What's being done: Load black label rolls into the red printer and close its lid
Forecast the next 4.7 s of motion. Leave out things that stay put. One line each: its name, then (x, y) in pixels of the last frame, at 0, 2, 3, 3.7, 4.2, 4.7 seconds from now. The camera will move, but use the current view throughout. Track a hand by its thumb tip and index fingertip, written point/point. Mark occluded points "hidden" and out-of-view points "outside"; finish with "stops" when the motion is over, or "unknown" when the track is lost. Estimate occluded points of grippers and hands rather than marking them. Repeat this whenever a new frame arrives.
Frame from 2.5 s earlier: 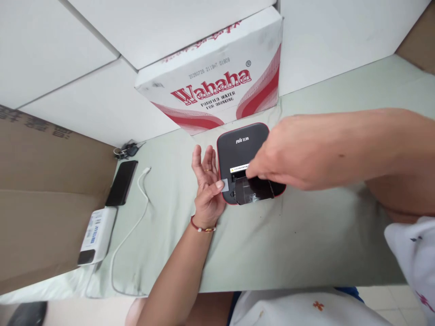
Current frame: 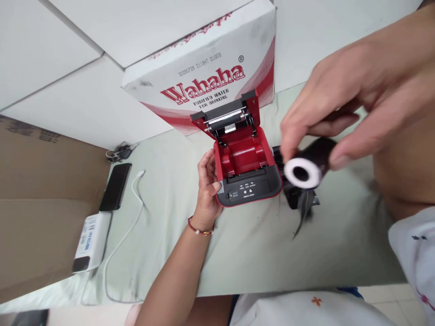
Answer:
black label roll: hidden (246, 179) hidden hidden (246, 175) (276, 160)
left hand: (221, 185)/(212, 151) (244, 210)/(251, 205) (219, 183)/(206, 142) (225, 186)/(200, 138) (219, 186)/(215, 145) (219, 187)/(216, 146)

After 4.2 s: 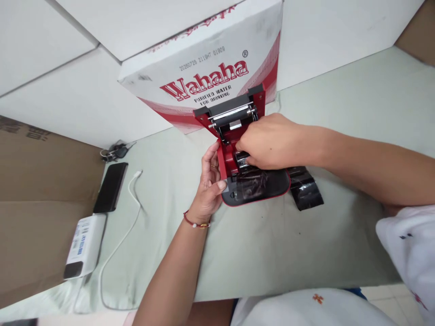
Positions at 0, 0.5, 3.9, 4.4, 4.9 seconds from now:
black label roll: (304, 187) (304, 187) (304, 187) (276, 181) (254, 175)
black label roll: (250, 174) (282, 158) hidden (312, 125) (312, 125)
left hand: (223, 185)/(218, 143) (223, 186)/(218, 144) (223, 185)/(199, 144) (224, 185)/(193, 142) (222, 184)/(212, 145)
right hand: (252, 154)/(252, 155) (279, 135)/(259, 131) (258, 177)/(271, 173) unknown

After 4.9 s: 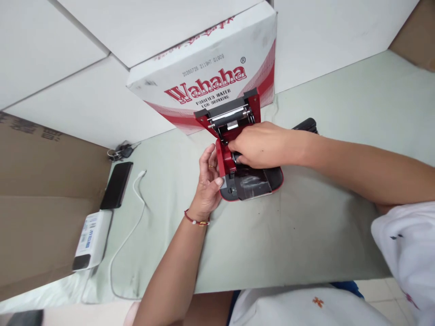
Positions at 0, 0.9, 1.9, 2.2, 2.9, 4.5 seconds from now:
black label roll: (251, 174) (298, 151) (297, 188) stops
black label roll: (306, 128) (306, 128) (261, 168) (246, 180) (251, 181) (245, 181)
left hand: (220, 182)/(212, 145) (217, 182)/(211, 144) (216, 182)/(215, 145) (217, 181)/(216, 145) (217, 181)/(216, 145) (246, 207)/(260, 202)
right hand: (240, 153)/(239, 155) (284, 125)/(274, 120) unknown

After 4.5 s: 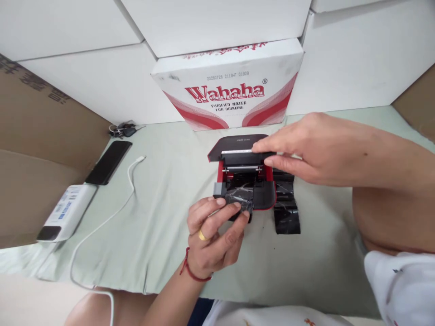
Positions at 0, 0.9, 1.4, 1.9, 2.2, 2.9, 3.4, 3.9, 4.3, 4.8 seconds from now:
black label roll: (285, 205) (285, 205) (285, 205) (285, 205) (285, 205) (285, 205) (287, 196) (266, 190) (245, 184) (244, 182)
black label roll: (241, 194) (244, 179) (238, 203) (241, 190) (243, 183) (290, 169) (319, 205) stops
left hand: (235, 217)/(250, 217) (222, 186)/(209, 167) (216, 185)/(201, 149) (223, 187)/(203, 150) (221, 186)/(217, 158) (222, 185)/(221, 160) (222, 184)/(221, 160) (222, 184)/(222, 161) (223, 184)/(222, 161) (228, 207)/(223, 178)
right hand: (269, 157)/(260, 164) (274, 173)/(279, 185) (277, 203)/(263, 209) unknown

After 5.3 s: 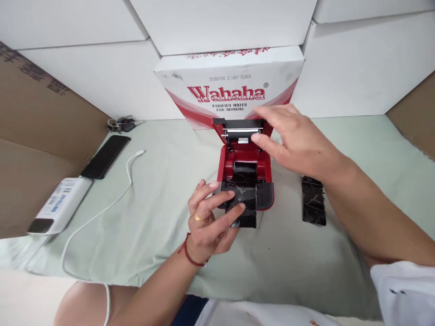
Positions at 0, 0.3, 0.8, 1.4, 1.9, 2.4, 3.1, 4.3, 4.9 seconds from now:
black label roll: (245, 185) (245, 194) (247, 199) (243, 203) (241, 207) (244, 189) (249, 185) hidden (284, 218)
black label roll: (313, 199) (313, 199) (313, 199) (313, 199) (313, 199) (313, 199) (313, 199) (284, 228) (242, 184)
left hand: (232, 218)/(239, 213) (234, 221)/(240, 220) (210, 201)/(206, 173) (217, 184)/(211, 159) (221, 184)/(201, 151) (220, 182)/(218, 162) (222, 183)/(220, 164) stops
right hand: (256, 131)/(247, 112) (260, 151)/(248, 150) (278, 189)/(268, 193) (272, 210)/(248, 206) (277, 226)/(250, 227) (246, 163)/(247, 168) (259, 175)/(256, 172) (277, 191)/(262, 188) (245, 168)/(245, 168)

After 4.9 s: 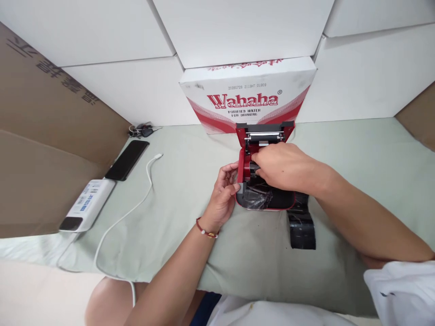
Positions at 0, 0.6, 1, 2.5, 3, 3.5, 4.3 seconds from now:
black label roll: (258, 184) (262, 184) (262, 187) hidden hidden (259, 195) (308, 176)
left hand: (242, 183)/(238, 167) (236, 191)/(232, 172) (252, 209)/(264, 210) (238, 187)/(218, 155) (239, 186)/(223, 157) (239, 186)/(231, 166) (239, 185)/(236, 168)
right hand: (262, 169)/(260, 169) (282, 134)/(270, 143) (276, 142)/(272, 139) unknown

